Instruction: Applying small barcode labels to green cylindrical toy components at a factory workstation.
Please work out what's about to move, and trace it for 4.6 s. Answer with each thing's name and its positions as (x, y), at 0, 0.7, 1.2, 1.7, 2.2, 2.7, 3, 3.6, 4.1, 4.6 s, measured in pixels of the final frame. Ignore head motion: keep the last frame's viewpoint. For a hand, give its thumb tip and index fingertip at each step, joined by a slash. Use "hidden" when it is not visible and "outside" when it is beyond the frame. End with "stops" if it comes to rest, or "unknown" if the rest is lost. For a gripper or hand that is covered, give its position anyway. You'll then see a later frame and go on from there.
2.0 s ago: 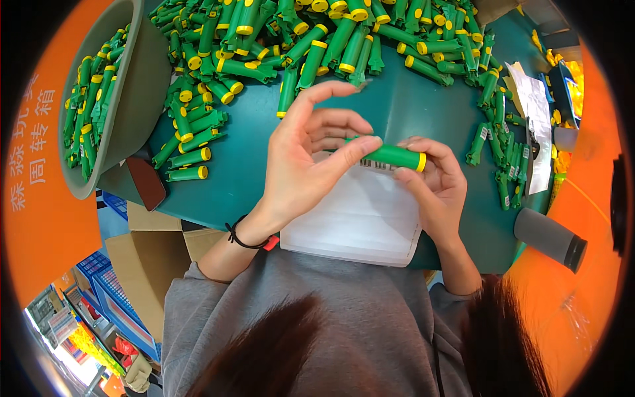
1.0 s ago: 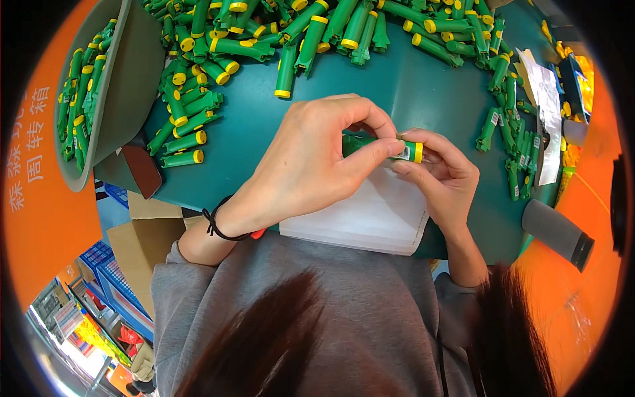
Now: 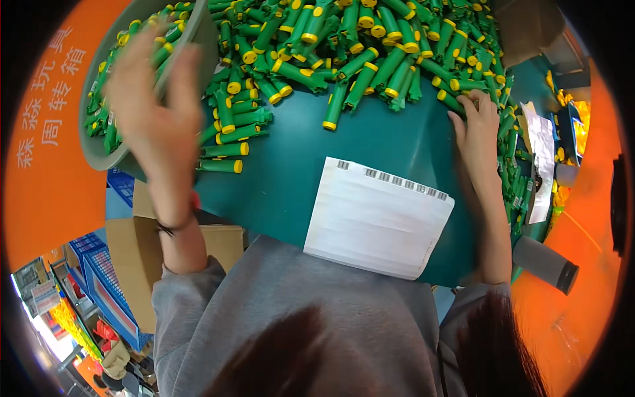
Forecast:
green toy tube with yellow cap: (451, 103) (391, 192) (389, 200) (391, 192) (386, 194) (389, 197) (394, 198) (394, 199) (400, 196) (423, 224)
white barcode label sheet: (377, 218) (364, 221) (368, 222) (370, 224) (369, 226) (376, 228) stops
small barcode label: (343, 165) (343, 165) (338, 168) (341, 170) (342, 171) (394, 196) (409, 197) (414, 199) (424, 213) (432, 226)
left hand: (187, 61)/(179, 36) (332, 174)/(333, 162) (331, 171)/(331, 161) (329, 174)/(331, 162) (329, 174)/(333, 164) (379, 196)/(378, 190) (390, 195)/(389, 189) (393, 196)/(391, 190) (406, 190)/(397, 188) (416, 231)/(427, 209)
right hand: (455, 113)/(461, 99) (390, 204)/(396, 181) (398, 203)/(390, 181) (394, 205)/(397, 181) (391, 207)/(393, 184) (392, 210)/(398, 184) (397, 211)/(403, 185) (394, 215)/(401, 187) (397, 217)/(406, 190) (491, 197)/(432, 136)

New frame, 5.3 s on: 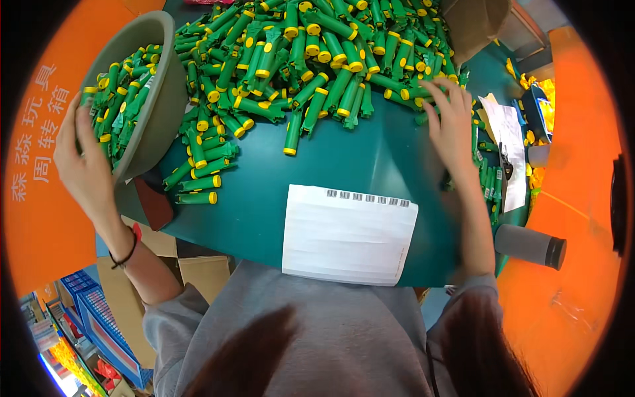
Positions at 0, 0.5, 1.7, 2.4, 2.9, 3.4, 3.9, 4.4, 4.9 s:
green toy tube with yellow cap: (425, 92) (379, 185) (375, 193) (371, 195) (368, 196) hidden hidden hidden hidden
small barcode label: (331, 194) (341, 191) (387, 193) (386, 194) hidden hidden hidden hidden hidden
left hand: (84, 114)/(85, 97) (327, 197)/(328, 189) (377, 193)/(377, 185) (377, 194)/(375, 187) (377, 187)/(369, 194) (315, 188)/(321, 169) (325, 206)/(338, 188) (326, 196)/(333, 186) (329, 189)/(327, 178)
right hand: (426, 105)/(421, 87) (385, 188)/(386, 163) (383, 209)/(387, 179) (383, 210)/(386, 181) (379, 211)/(385, 179) (376, 212)/(378, 196) (378, 200)/(377, 193) (419, 143)/(423, 132) (428, 148)/(427, 118)

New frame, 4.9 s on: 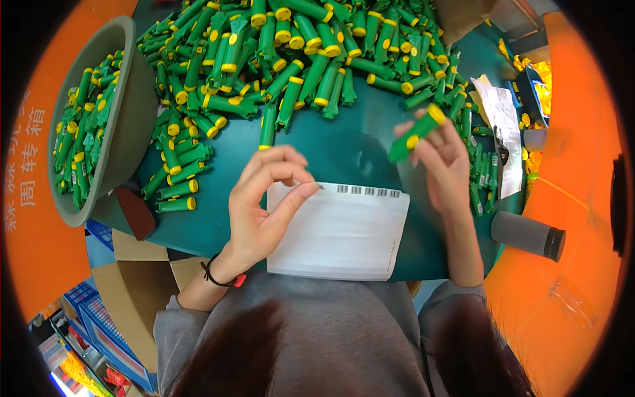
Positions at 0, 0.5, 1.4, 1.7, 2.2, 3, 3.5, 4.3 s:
green toy tube with yellow cap: (417, 133) (365, 180) (364, 189) (364, 190) (183, 77) hidden hidden hidden
green toy tube without cap: (418, 98) (418, 98) (418, 98) (418, 98) (418, 98) (418, 98) (411, 109) (367, 182)
small barcode label: (317, 186) (349, 136) (380, 192) (381, 193) hidden hidden hidden hidden
small barcode label: (342, 188) (342, 188) (342, 188) (342, 188) (342, 188) (336, 191) (323, 179) (381, 189)
left hand: (310, 189)/(306, 178) (354, 196)/(335, 136) (371, 190)/(368, 181) (374, 189)/(369, 182) (161, 118)/(177, 103) (321, 204)/(333, 191) (315, 184)/(313, 173) (367, 185)/(366, 177)
right hand: (417, 140)/(416, 105) (389, 193)/(383, 167) (378, 206)/(386, 175) (378, 207)/(385, 177) (374, 198)/(379, 169) (366, 192)/(362, 184) (418, 120)/(414, 104) (380, 198)/(386, 167)

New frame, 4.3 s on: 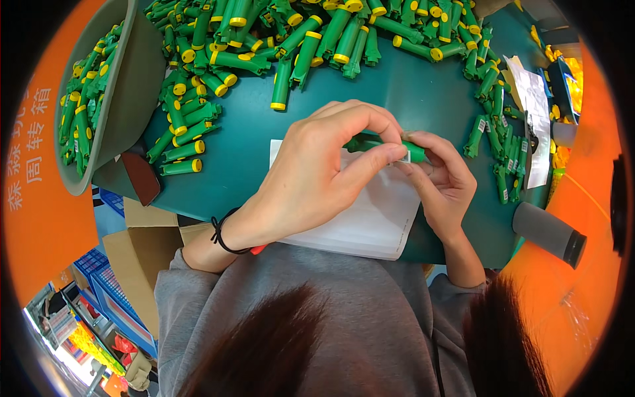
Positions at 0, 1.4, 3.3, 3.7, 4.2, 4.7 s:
green toy tube without cap: (389, 148) (420, 149) hidden hidden hidden hidden
left hand: (389, 151)/(388, 141) (375, 141)/(379, 135) (308, 167)/(309, 144) (303, 165)/(307, 144) (302, 167)/(305, 145) (314, 158)/(320, 139)
right hand: (402, 168)/(411, 134) (411, 161)/(427, 123) (505, 100)/(521, 88) (418, 60)/(449, 37) (493, 109)/(505, 99) (384, 158)/(381, 146)

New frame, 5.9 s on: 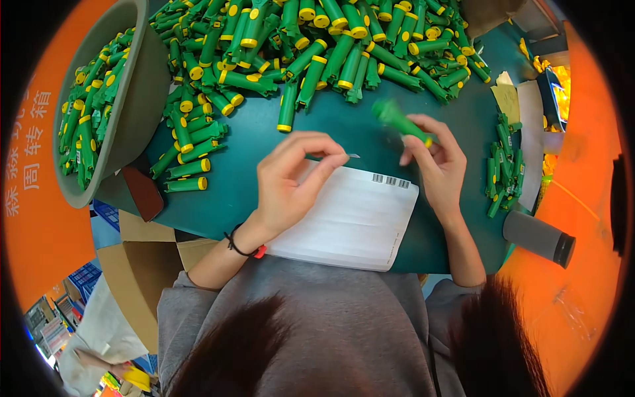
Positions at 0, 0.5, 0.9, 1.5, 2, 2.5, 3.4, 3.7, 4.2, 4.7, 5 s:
green toy tube with yellow cap: (403, 123) (384, 169) (385, 174) (387, 173) (386, 176) (386, 174) (381, 178) hidden hidden hidden hidden
green toy tube with yellow cap: hidden hidden hidden hidden hidden hidden hidden hidden hidden (454, 81) (442, 108)
small barcode label: (352, 156) (410, 173) (409, 179) (412, 177) (406, 181) (410, 179) (391, 180) hidden hidden hidden hidden
small barcode label: (378, 178) hidden hidden hidden hidden hidden hidden hidden hidden (362, 168) (355, 155)
left hand: (339, 161)/(338, 151) (393, 171)/(391, 162) (397, 175)/(394, 168) (395, 175)/(395, 168) (392, 177)/(391, 170) (395, 175)/(392, 168) (390, 163)/(385, 177) (232, 79)/(240, 72) (360, 185)/(374, 166) (356, 173)/(362, 162) (348, 159)/(346, 149)
right hand: (404, 138)/(406, 119) (397, 186)/(407, 153) (397, 191)/(408, 158) (401, 189)/(408, 159) (398, 193)/(406, 161) (398, 190)/(404, 159) (391, 194)/(397, 161) (407, 183)/(417, 157) (396, 183)/(394, 177) (436, 99)/(439, 85) (436, 118)/(439, 97)

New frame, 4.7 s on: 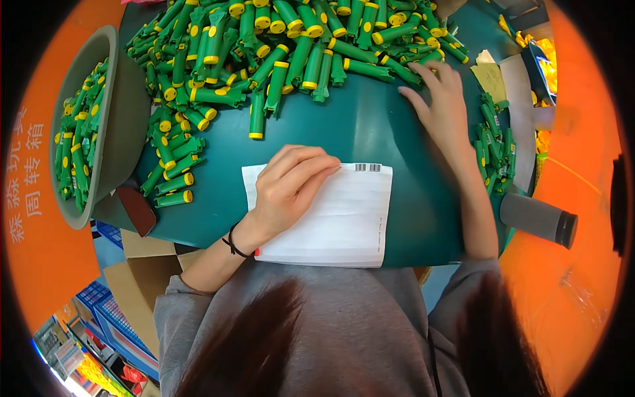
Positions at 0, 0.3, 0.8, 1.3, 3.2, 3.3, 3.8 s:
green toy tube with yellow cap: (427, 66) (416, 95) (363, 169) (363, 176) hidden hidden hidden
green toy tube with yellow cap: (368, 70) (368, 70) (368, 70) (368, 70) (368, 70) (365, 71) (370, 146)
small barcode label: (337, 166) (328, 154) (373, 166) (378, 174) hidden hidden hidden
small barcode label: (360, 167) (360, 167) hidden hidden (349, 156) (348, 150) (357, 147)
left hand: (331, 171)/(333, 160) (320, 159)/(316, 149) (357, 166)/(353, 157) (365, 173)/(363, 165) (341, 162)/(341, 154) (338, 157)/(335, 147) (340, 151)/(339, 136)
right hand: (410, 87)/(412, 72) (410, 106)/(412, 84) (374, 182)/(380, 144) (371, 190)/(378, 156) (386, 103)/(388, 93) (372, 73)/(376, 57) (383, 159)/(378, 131)

